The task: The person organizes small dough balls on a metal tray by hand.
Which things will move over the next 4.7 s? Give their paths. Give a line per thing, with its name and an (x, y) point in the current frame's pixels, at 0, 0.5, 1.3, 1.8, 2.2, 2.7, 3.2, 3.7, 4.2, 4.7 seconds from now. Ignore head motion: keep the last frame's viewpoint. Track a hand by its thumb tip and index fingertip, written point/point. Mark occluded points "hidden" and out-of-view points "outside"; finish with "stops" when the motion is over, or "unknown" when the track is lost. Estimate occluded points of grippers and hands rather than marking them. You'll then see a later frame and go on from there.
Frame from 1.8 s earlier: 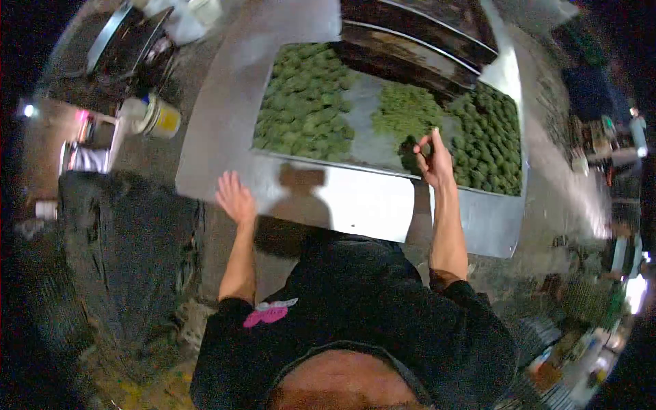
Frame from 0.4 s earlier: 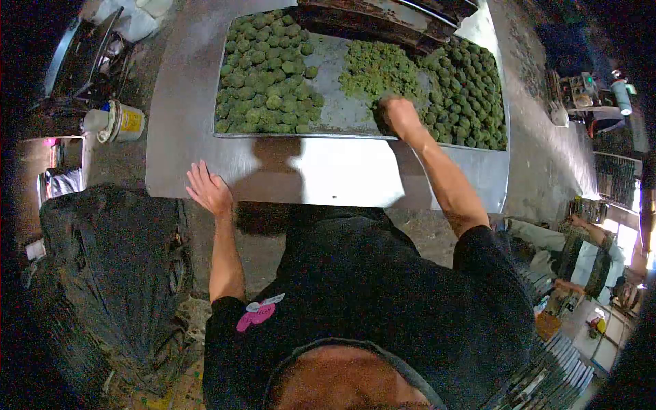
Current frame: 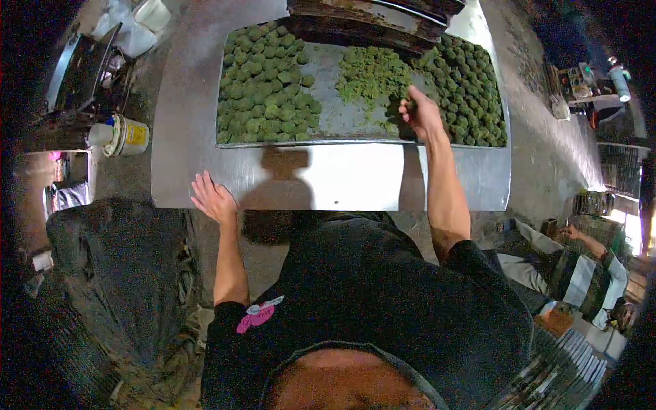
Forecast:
green dough ball: (411, 106) (416, 103) (394, 107) (380, 110) hidden hidden hidden hidden hidden hidden
right hand: (409, 87)/(404, 94) (424, 89)/(412, 84) (418, 87)/(407, 98) (381, 87)/(372, 100) (354, 86)/(354, 78) (390, 112)/(390, 108) (386, 103)/(386, 104) (382, 96)/(388, 105) (392, 84)/(393, 96) (396, 73)/(394, 88)

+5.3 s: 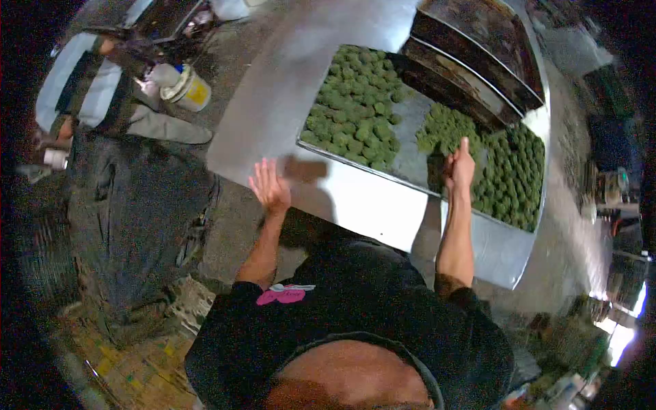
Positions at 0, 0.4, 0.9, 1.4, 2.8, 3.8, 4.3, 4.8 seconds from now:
green dough ball: hidden (439, 157) (370, 126) (303, 103) stops
right hand: (465, 140)/(457, 157) (448, 141)/(434, 146) (425, 133)/(431, 127) (464, 173)/(467, 175) (416, 178)/(409, 176) (460, 156)/(460, 168) (461, 161)/(460, 166) (490, 165)/(480, 167)

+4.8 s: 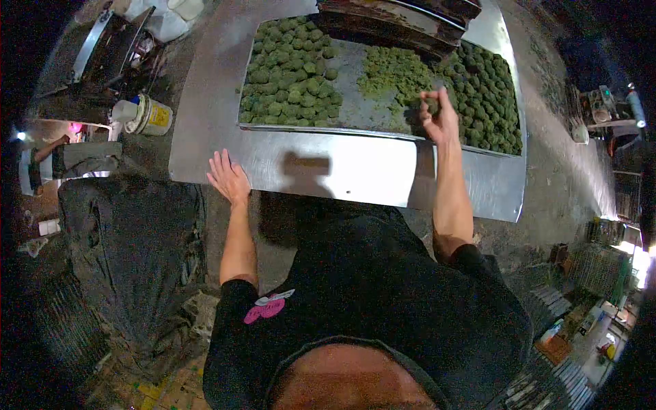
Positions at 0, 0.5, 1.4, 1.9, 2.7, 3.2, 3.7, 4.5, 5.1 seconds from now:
green dough ball: (433, 105) (433, 102) (317, 73) hidden hidden hidden hidden hidden hidden
green dough ball: hidden hidden hidden hidden (427, 91) hidden hidden (411, 99) (396, 101)
right hand: (442, 88)/(432, 93) (439, 90)/(427, 91) (319, 58)/(320, 67) (391, 92)/(393, 93) (428, 81)/(420, 83) (397, 106)/(400, 105) (378, 117)/(380, 116) (412, 86)/(410, 89) (398, 81)/(395, 92)

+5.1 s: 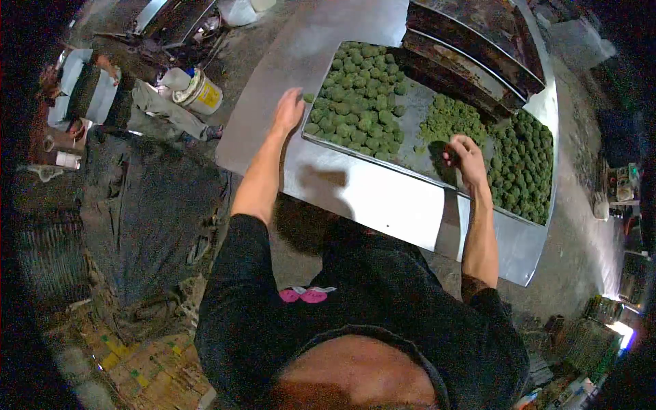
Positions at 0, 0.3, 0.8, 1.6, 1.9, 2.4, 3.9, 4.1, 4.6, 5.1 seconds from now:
green dough ball: (454, 155) (452, 148) (449, 137) hidden hidden hidden hidden hidden hidden hidden
green dough ball: hidden hidden hidden hidden hidden hidden (476, 164) (480, 163) (490, 160) (469, 154)
left hand: (301, 102)/(300, 91) (311, 99)/(311, 90) (315, 124)/(307, 108) (290, 164)/(281, 149) stops
right hand: (461, 137)/(454, 146) (470, 136)/(458, 145) (457, 123)/(447, 129) (377, 80)/(379, 85) (447, 126)/(447, 114) (456, 156)/(457, 158) (485, 150)/(480, 150) (492, 148)/(483, 155) (500, 148)/(489, 147) (474, 141)/(464, 144)

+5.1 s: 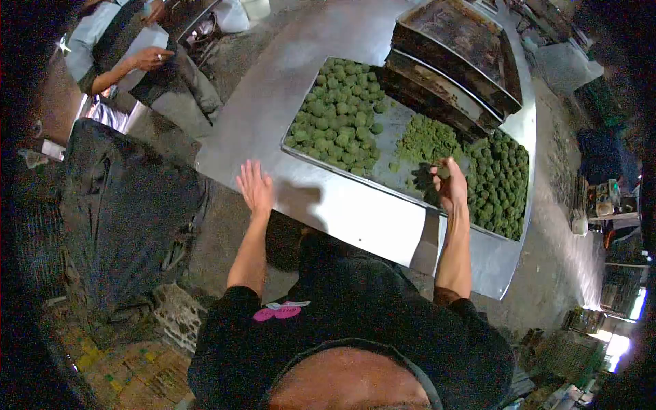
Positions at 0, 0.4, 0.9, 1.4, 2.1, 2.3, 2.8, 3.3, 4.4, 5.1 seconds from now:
green dough ball: (443, 171) (365, 135) hidden hidden hidden hidden hidden hidden hidden hidden
green dough ball: hidden hidden hidden hidden hidden hidden hidden (468, 179) (455, 170) hidden
right hand: (448, 159)/(439, 162) (378, 126)/(374, 129) (416, 162)/(419, 163) (414, 174)/(418, 174) (430, 169)/(436, 179) (435, 174)/(440, 181) (450, 166)/(445, 178) (476, 167)/(468, 166) (463, 158)/(455, 159) (397, 135)/(390, 147)

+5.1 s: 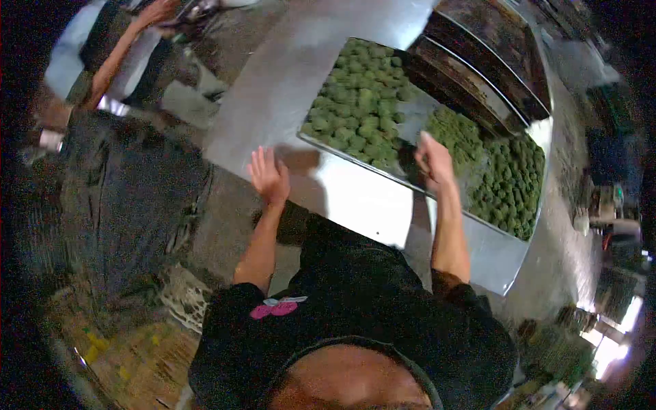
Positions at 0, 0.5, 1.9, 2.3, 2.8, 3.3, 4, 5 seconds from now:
right hand: (425, 133)/(416, 144) (454, 166)/(454, 162) (446, 173)/(447, 175) (424, 159)/(421, 159) (463, 155)/(460, 160) (460, 167)/(461, 176) (476, 159)/(469, 167) (487, 159)/(477, 157)

